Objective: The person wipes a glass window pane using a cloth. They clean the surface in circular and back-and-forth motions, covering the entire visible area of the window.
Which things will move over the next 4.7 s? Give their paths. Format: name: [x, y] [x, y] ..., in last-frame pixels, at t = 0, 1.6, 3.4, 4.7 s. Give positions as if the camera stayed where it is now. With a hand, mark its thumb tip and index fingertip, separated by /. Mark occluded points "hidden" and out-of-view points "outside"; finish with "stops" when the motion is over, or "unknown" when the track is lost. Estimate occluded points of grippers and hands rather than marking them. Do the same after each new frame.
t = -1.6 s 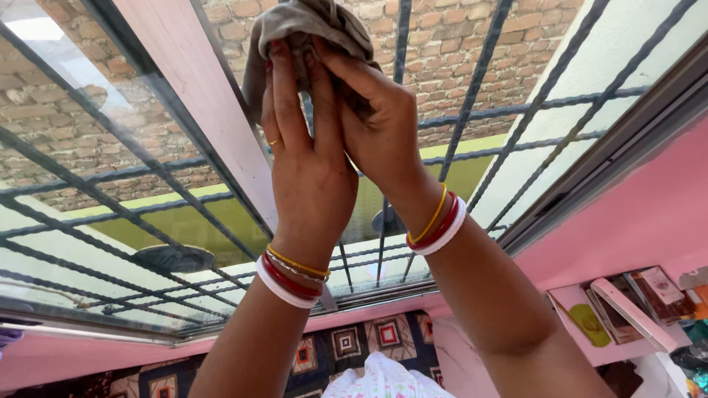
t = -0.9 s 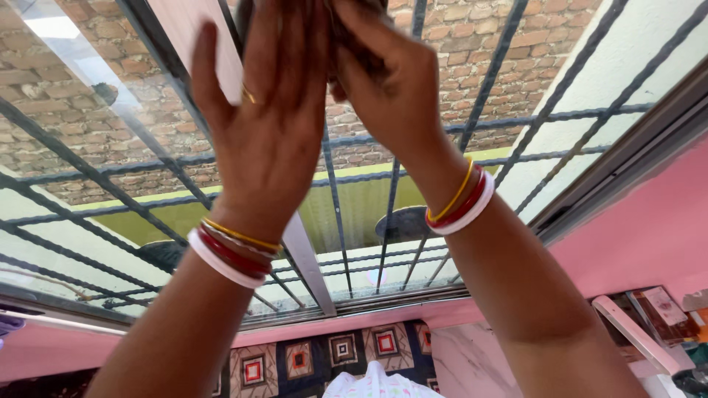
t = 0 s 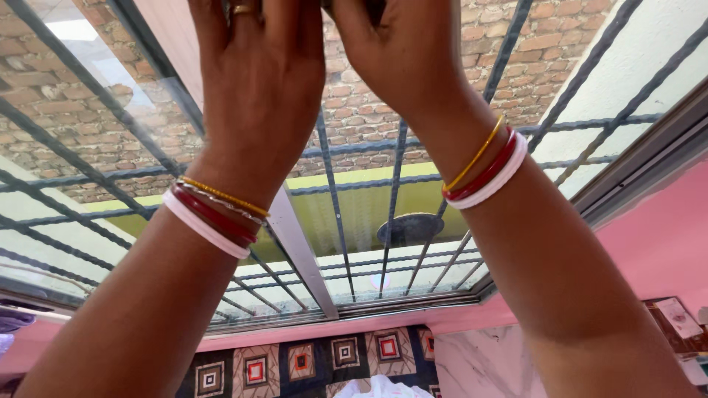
grey cleaning cloth: [371, 9] outside outside [505, 96]
left hand: [287, 42]/outside [508, 10]/outside [671, 41]/outside [474, 125]/[502, 103]
right hand: outside/[335, 5] outside outside [493, 142]/[521, 100]

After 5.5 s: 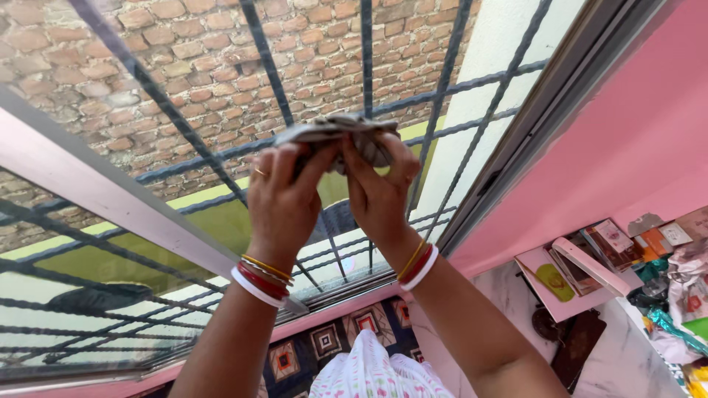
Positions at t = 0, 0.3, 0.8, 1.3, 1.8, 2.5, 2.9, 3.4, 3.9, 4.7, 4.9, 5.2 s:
grey cleaning cloth: [337, 136] [251, 116] [270, 182] [130, 210] [69, 190] [98, 208] outside outside outside outside outside outside
left hand: [310, 163]/[332, 138] [233, 151]/[243, 119] [268, 214]/[270, 193] [130, 247]/[113, 225] [65, 231]/[44, 207] [74, 246]/[64, 212] outside outside outside outside outside outside
right hand: [354, 161]/[346, 136] [275, 136]/[259, 119] [291, 206]/[282, 185] [162, 225]/[146, 218] [117, 211]/[77, 199] [133, 237]/[103, 221] outside outside outside outside outside outside

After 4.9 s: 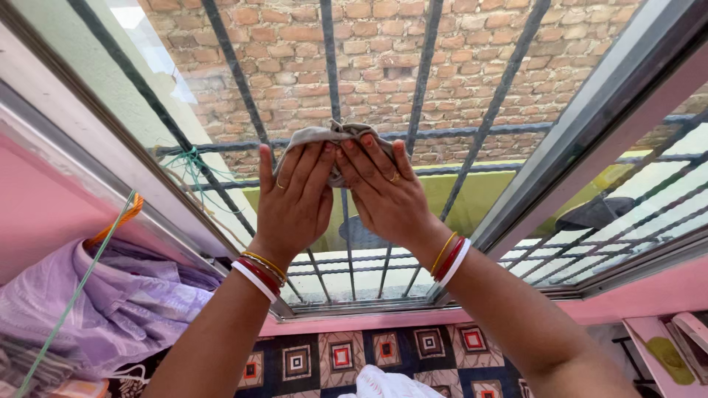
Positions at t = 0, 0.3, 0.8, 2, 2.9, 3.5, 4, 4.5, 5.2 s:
grey cleaning cloth: [334, 137] [262, 56] [252, 148] [220, 134] [310, 127] [351, 208] [414, 154] [470, 142] [499, 169]
left hand: [332, 179]/[332, 144] [248, 96]/[243, 27] [264, 184]/[238, 146] [239, 182]/[189, 148] [326, 178]/[287, 142] [363, 238]/[334, 209] [416, 192]/[404, 160] [460, 181]/[460, 142] [489, 195]/[519, 174]
right hand: [354, 180]/[336, 150] [288, 110]/[275, 57] [284, 179]/[247, 154] [242, 172]/[208, 154] [340, 155]/[300, 143] [369, 223]/[345, 206] [434, 183]/[422, 155] [496, 168]/[485, 138] [522, 191]/[524, 171]

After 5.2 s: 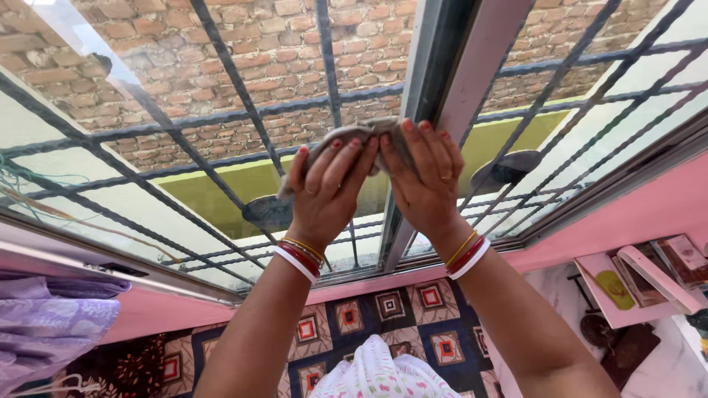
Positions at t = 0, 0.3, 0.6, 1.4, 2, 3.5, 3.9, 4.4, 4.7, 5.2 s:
grey cleaning cloth: [360, 138] [443, 60] [412, 155] [339, 173] [249, 151] [122, 186] [48, 192] [6, 190] outside outside
left hand: [356, 168]/[374, 143] [405, 118]/[429, 81] [403, 184]/[418, 159] [336, 194]/[350, 178] [248, 170]/[258, 159] [115, 215]/[110, 194] [84, 226]/[39, 199] [44, 226]/[7, 199] outside [1, 230]/outside
right hand: [393, 159]/[384, 138] [447, 112]/[443, 94] [413, 176]/[421, 167] [349, 195]/[349, 187] [281, 180]/[273, 166] [157, 211]/[131, 199] [66, 225]/[20, 203] [55, 227]/[16, 204] outside [35, 229]/outside

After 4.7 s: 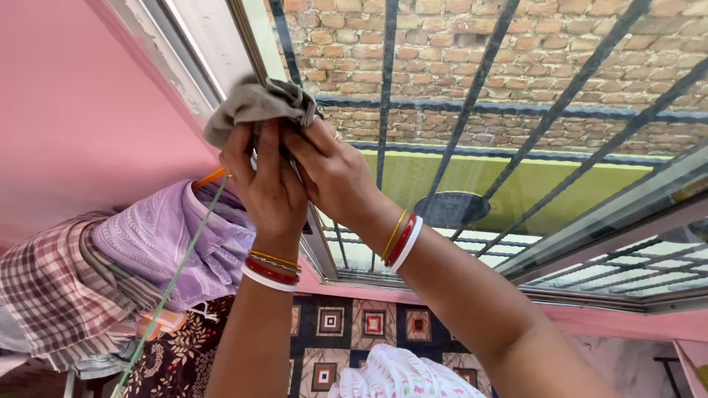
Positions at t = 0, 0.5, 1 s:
grey cleaning cloth: [263, 108] [300, 138] [248, 92]
left hand: [282, 146]/[268, 114] [301, 168]/[294, 140] [286, 127]/[235, 93]
right hand: [294, 160]/[281, 129] [327, 174]/[309, 147] [287, 143]/[258, 110]

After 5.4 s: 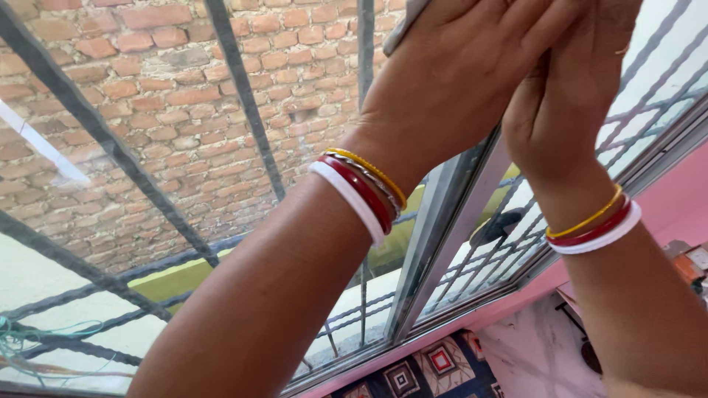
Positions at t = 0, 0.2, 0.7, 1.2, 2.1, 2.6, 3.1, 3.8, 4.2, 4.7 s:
grey cleaning cloth: [405, 24] [367, 1] outside outside outside outside outside outside [124, 187] [236, 50]
left hand: [516, 41]/outside [480, 42]/outside [542, 5]/outside [124, 28]/outside outside outside outside [52, 166]/outside [146, 245]/[138, 194] [258, 163]/[254, 93]
right hand: [546, 39]/outside [501, 43]/outside [544, 16]/outside [194, 100]/outside outside outside outside [57, 143]/outside [199, 194]/[123, 178] [306, 103]/[252, 63]

